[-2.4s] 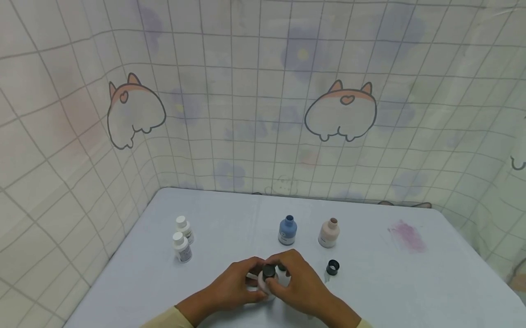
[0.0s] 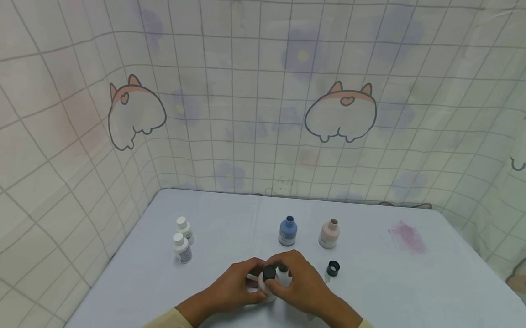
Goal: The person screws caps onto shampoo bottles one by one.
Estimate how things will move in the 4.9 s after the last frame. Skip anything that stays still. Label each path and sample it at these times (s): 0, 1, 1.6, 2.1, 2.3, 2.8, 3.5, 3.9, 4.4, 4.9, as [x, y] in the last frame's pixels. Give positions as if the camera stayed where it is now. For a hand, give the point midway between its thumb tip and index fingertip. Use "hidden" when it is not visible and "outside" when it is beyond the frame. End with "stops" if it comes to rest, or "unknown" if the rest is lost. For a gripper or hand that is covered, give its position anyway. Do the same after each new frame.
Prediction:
pale pink shampoo bottle: [264, 284] [264, 285] [264, 285] [264, 285] [264, 285] [264, 286] [264, 286] [265, 286] [260, 279] [253, 270]
black bottle cap: [270, 272] [269, 273] [269, 273] [269, 273] [269, 273] [269, 274] [268, 274] [267, 273] [260, 264] [252, 255]
left hand: [269, 278] [269, 279] [269, 279] [268, 279] [268, 279] [268, 280] [268, 279] [267, 278] [262, 269] [254, 261]

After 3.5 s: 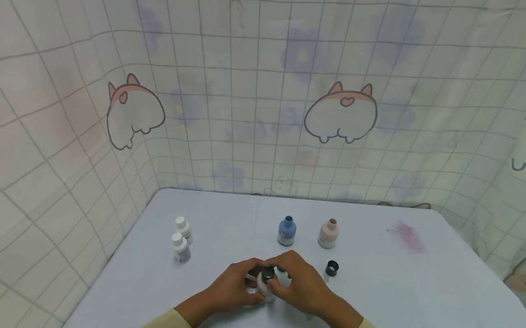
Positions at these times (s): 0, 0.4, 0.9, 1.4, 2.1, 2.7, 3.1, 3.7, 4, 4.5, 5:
pale pink shampoo bottle: [264, 285] [264, 285] [259, 278] [252, 269] [245, 260] [240, 252] [236, 248] [233, 243] [231, 240] [227, 237] [225, 236]
black bottle cap: [268, 273] [267, 272] [259, 264] [252, 255] [244, 245] [239, 238] [235, 235] [231, 230] [229, 228] [225, 224] [223, 223]
left hand: [268, 278] [267, 277] [261, 269] [253, 260] [246, 251] [240, 244] [237, 240] [233, 237] [230, 234] [227, 231] [224, 230]
right hand: [265, 268] [268, 266] [271, 265] [275, 265] [280, 265] [282, 265] stops

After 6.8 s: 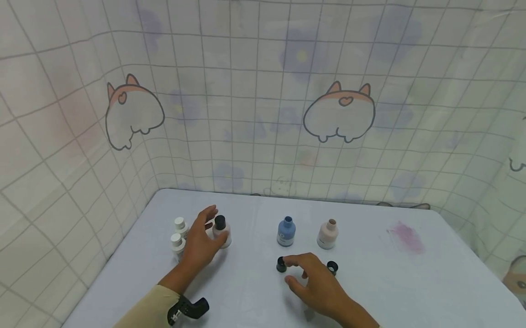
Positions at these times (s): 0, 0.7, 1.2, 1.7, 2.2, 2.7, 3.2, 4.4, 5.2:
left hand: [222, 217] [232, 210] [249, 218] [259, 228] [265, 230] [269, 230] [275, 229] [283, 228] [285, 227]

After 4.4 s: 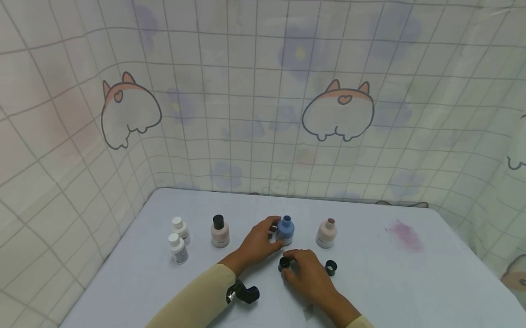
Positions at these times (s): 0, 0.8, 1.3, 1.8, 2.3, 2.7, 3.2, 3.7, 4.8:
blue shampoo bottle: [285, 231] [285, 231] [283, 234] [280, 244] [277, 252] [277, 259] [275, 267] [274, 275] [274, 278]
black bottle cap: [284, 263] [287, 265] [290, 263] [292, 263] [294, 264] [298, 265] stops
left hand: [281, 227] [284, 226] [281, 229] [279, 240] [276, 248] [276, 254] [275, 261] [273, 271] [274, 274]
right hand: [282, 259] [284, 260] [287, 259] [289, 258] [290, 259] [294, 260] [297, 263] [297, 265] [293, 265]

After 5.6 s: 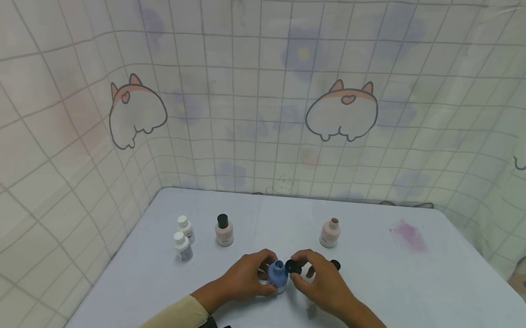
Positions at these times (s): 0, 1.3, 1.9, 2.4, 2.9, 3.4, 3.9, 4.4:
black bottle cap: [293, 267] [289, 264] [284, 262] [281, 262] [280, 263] stops
right hand: [290, 264] [284, 259] [280, 257] [277, 259] [275, 261] stops

